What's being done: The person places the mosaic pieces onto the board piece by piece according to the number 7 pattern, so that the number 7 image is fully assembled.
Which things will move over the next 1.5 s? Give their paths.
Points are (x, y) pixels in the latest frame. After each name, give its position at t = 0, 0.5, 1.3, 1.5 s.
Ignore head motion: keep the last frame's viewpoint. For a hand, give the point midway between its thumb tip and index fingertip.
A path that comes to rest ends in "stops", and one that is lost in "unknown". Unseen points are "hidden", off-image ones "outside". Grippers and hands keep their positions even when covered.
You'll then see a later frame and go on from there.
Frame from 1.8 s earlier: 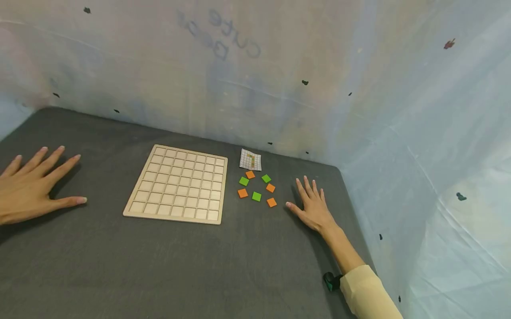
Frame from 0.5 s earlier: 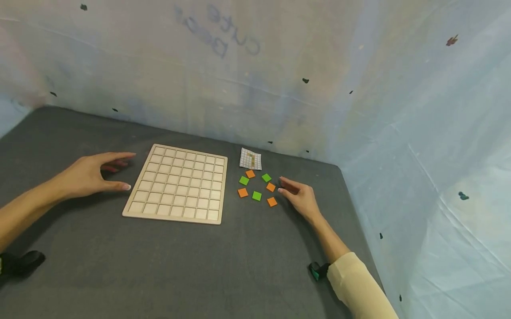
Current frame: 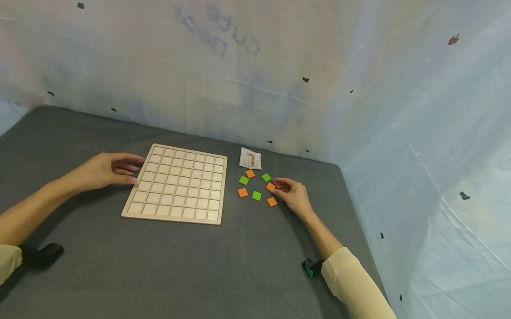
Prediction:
orange square tile: (271, 187) (271, 186) (269, 179) (266, 175)
right hand: (270, 185) (266, 188) (265, 179) (262, 176)

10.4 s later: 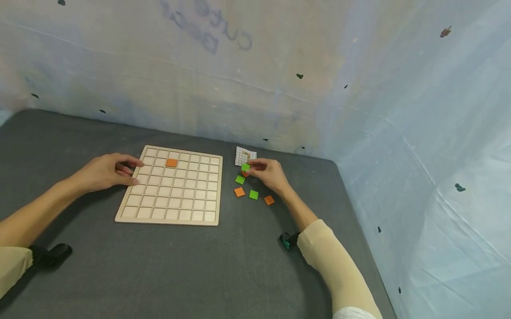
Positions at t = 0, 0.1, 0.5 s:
green square tile: (246, 167) (242, 166) (228, 164)
right hand: (243, 168) (240, 168) (226, 165)

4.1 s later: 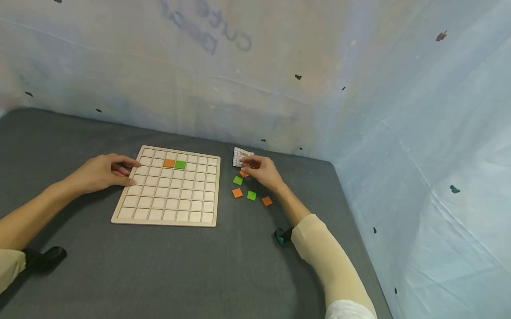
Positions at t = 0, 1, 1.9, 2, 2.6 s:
orange square tile: (244, 175) (245, 176) (244, 172) (244, 171) (224, 164)
right hand: (238, 166) (241, 175) (241, 173) (240, 172) (221, 165)

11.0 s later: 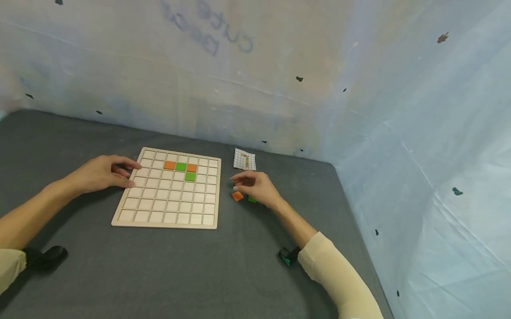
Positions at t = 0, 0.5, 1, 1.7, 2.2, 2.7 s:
orange square tile: (237, 196) (237, 196) (237, 196) (235, 191) (225, 184) (211, 182)
right hand: (230, 185) (234, 192) (234, 197) (231, 193) (221, 186) (207, 184)

